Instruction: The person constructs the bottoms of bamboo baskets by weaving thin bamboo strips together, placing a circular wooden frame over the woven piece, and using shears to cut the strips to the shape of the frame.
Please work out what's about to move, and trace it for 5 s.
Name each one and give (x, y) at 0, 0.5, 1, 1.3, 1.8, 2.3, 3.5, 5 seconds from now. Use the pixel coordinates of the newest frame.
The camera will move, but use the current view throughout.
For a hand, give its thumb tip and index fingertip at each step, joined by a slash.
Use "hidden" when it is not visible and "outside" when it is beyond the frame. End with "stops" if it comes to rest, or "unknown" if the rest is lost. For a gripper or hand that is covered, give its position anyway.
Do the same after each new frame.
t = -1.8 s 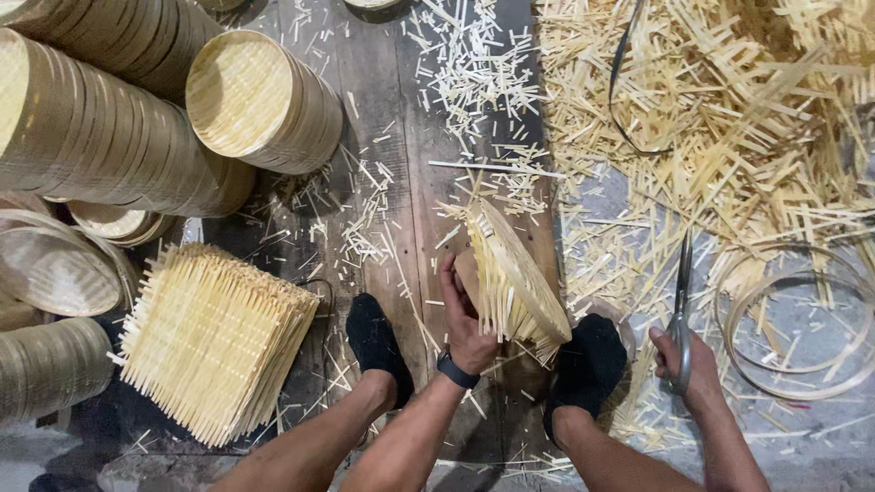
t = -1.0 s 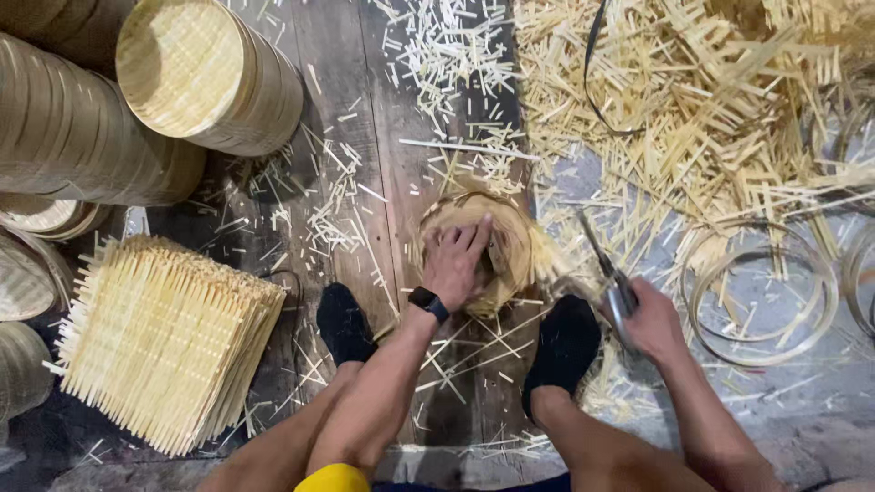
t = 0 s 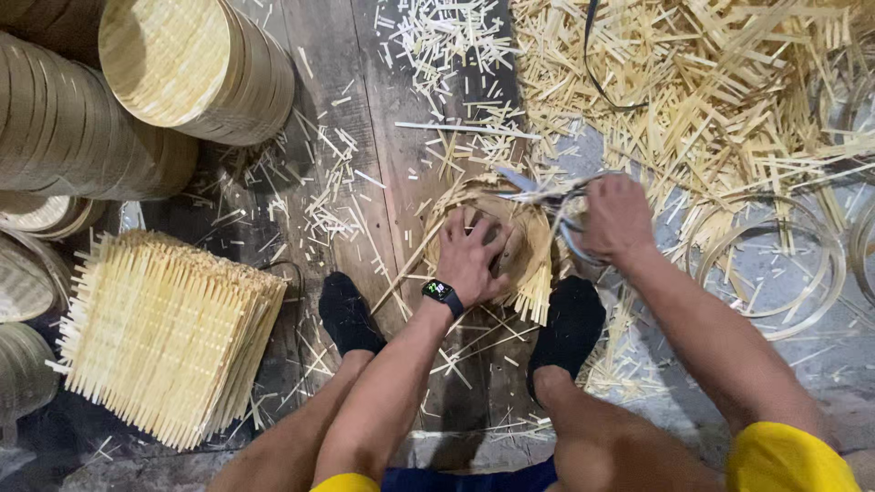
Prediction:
round woven bamboo basket bottom: (489, 246) (485, 249) (482, 235) (486, 238) (483, 243) (477, 237) (473, 232) (485, 250)
round wooden frame with handle: (488, 245) (486, 246) (482, 233) (490, 235) (484, 242) (479, 239) (473, 232) (482, 254)
large metal shears: (558, 204) (558, 205) (553, 197) (561, 202) (558, 207) (565, 204) (547, 191) (659, 162)
left hand: (503, 277)/(505, 225) (482, 286)/(511, 242) (504, 255)/(447, 208) (495, 272)/(464, 206) (479, 268)/(480, 208) (502, 268)/(496, 219) (505, 265)/(470, 195) (466, 211)/(450, 190)
right hand: (580, 215)/(602, 206) (572, 224)/(605, 199) (570, 214)/(600, 203) (582, 218)/(608, 207) (578, 221)/(600, 199) (577, 219)/(604, 199) (565, 211)/(593, 187) (650, 200)/(688, 183)

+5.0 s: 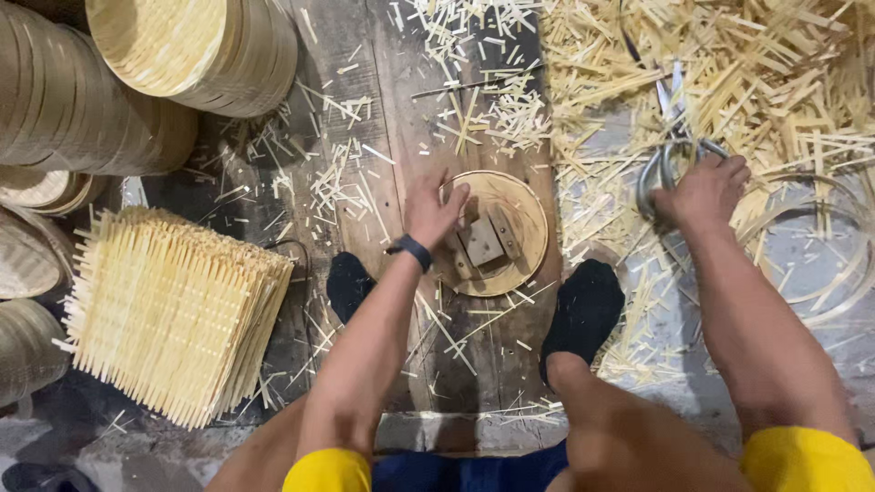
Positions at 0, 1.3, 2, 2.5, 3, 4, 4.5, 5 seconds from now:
round woven bamboo basket bottom: (491, 232) (486, 211) (505, 236) (492, 237) (498, 229) (486, 247) (510, 212) (505, 228)
round wooden frame with handle: (488, 236) (489, 227) (508, 274) (492, 275) (499, 252) (500, 250) hidden hidden
left hand: (472, 192)/(455, 168) (439, 214)/(434, 205) (490, 227)/(489, 206) (484, 223)/(487, 210) (441, 232)/(443, 215) (454, 225)/(443, 201) (475, 204)/(447, 182) (498, 204)/(478, 172)
right hand: (664, 180)/(704, 163) (519, 185)/(537, 143) (527, 220)/(525, 211) (514, 221)/(499, 207) (558, 200)/(546, 198) (524, 226)/(548, 175) (548, 197)/(556, 176) (500, 216)/(515, 155)

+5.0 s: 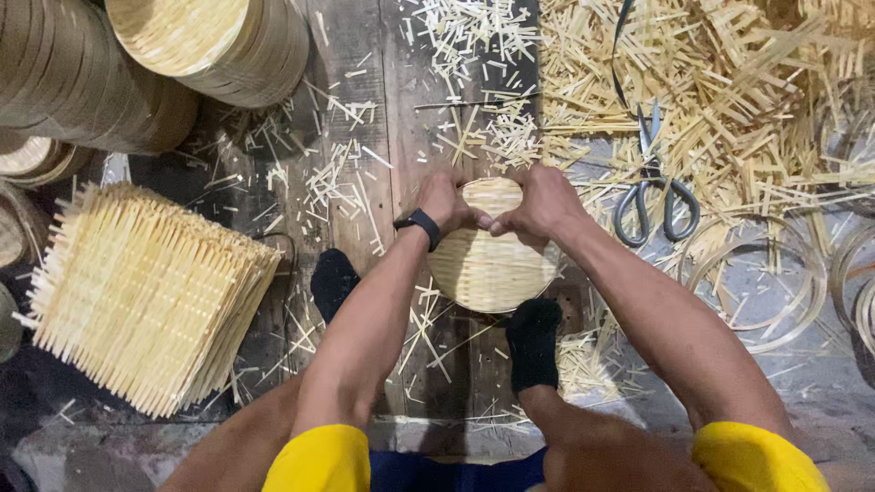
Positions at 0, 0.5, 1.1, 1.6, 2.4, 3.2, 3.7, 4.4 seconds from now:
round woven bamboo basket bottom: (494, 247) (497, 253) (517, 256) (521, 275) (523, 282) (471, 237) (350, 208) (454, 183)
round wooden frame with handle: hidden hidden (521, 228) (531, 247) (532, 254) (534, 253) (467, 231) (476, 270)
left hand: (488, 224)/(472, 190) (489, 222)/(468, 184) (505, 258)/(472, 207) (525, 291)/(501, 237) (534, 313)/(529, 261) (446, 250)/(429, 218) (263, 224)/(284, 212) (402, 241)/(399, 223)
right hand: (491, 235)/(509, 179) (499, 238)/(519, 181) (548, 279)/(567, 253) (544, 308)/(564, 277) (554, 279)/(545, 219) (569, 261)/(542, 238) (504, 254)/(495, 250) (554, 249)/(571, 219)

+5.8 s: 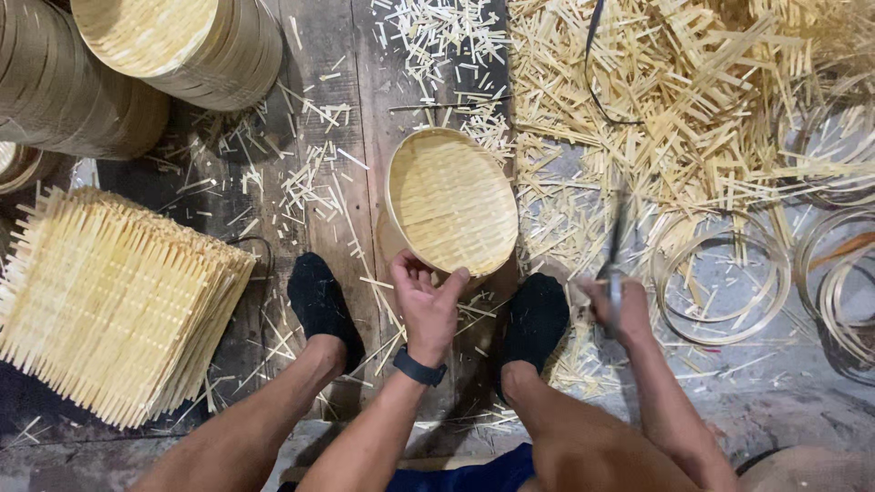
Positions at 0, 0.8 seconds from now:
large metal shears: (615, 267) (572, 228)
left hand: (463, 272)/(419, 247) (444, 275)/(408, 253)
right hand: (578, 286)/(591, 295) (552, 250)/(584, 244)

